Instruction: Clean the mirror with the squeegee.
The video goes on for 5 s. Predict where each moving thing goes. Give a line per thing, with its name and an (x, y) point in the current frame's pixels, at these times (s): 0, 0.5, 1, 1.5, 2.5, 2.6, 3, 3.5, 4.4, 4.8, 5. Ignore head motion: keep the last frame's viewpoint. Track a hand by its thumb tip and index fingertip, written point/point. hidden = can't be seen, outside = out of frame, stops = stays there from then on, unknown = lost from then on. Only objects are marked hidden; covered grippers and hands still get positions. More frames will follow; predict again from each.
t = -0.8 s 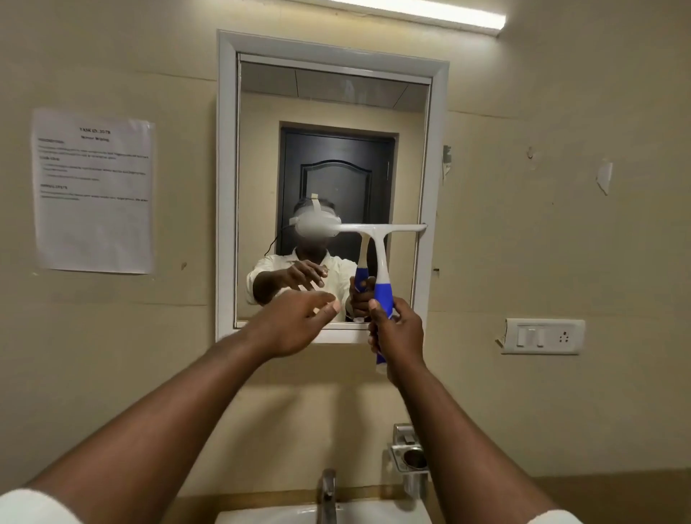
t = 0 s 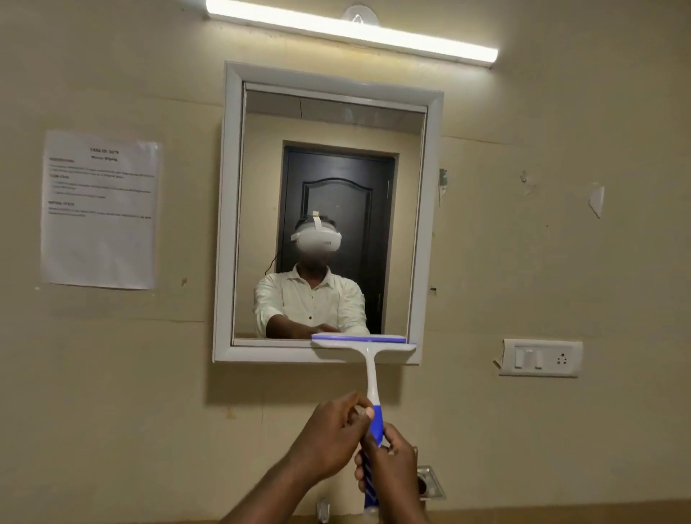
white squeegee with blue handle: (375, 405) (341, 237) (327, 136) (328, 164) (322, 396) (321, 410) (317, 397) (302, 164) (289, 163) (284, 227) (282, 272)
left hand: (372, 405)/(380, 414) (335, 247)/(343, 234) (274, 170)/(267, 135) (276, 196)/(267, 160) (253, 403)/(253, 374) (250, 418)/(251, 387) (243, 401)/(244, 370) (237, 177)/(231, 143) (279, 183)/(284, 158) (271, 242)/(278, 227) (272, 289)/(278, 280)
right hand: (361, 420)/(354, 432) (340, 255)/(327, 265) (328, 147)/(320, 156) (325, 181)/(319, 188) (320, 417)/(305, 435) (320, 429)/(305, 447) (316, 419)/(302, 439) (301, 177)/(291, 189) (281, 179)/(271, 198) (276, 243)/(267, 256) (276, 291)/(264, 303)

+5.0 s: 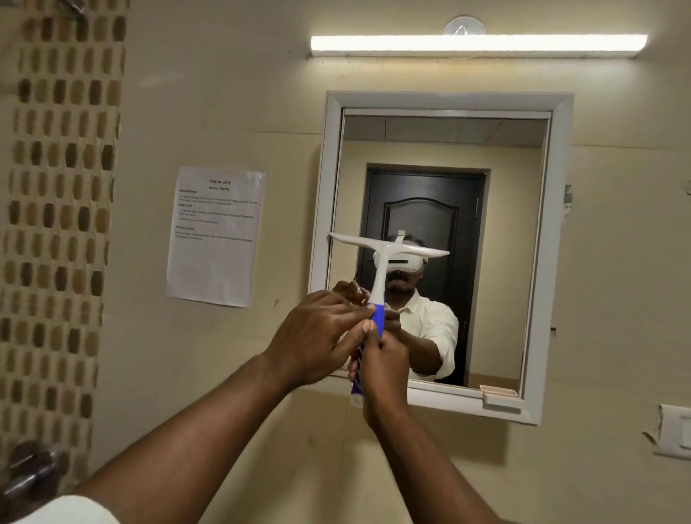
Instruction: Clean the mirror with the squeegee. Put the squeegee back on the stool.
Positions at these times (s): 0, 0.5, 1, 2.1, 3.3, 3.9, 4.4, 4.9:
white squeegee with blue handle: (377, 304) (371, 433) (367, 458) (380, 472) (205, 396) (103, 423) outside outside
left hand: (367, 323)/(372, 311) (366, 464)/(368, 454) (364, 495)/(369, 483) (391, 484)/(371, 484) (209, 410)/(194, 420) (81, 462)/(110, 428) outside outside
right hand: (369, 323)/(355, 335) (362, 457)/(346, 480) (360, 481)/(344, 501) (380, 513)/outside (210, 425)/(235, 449) (92, 449)/(108, 473) outside outside

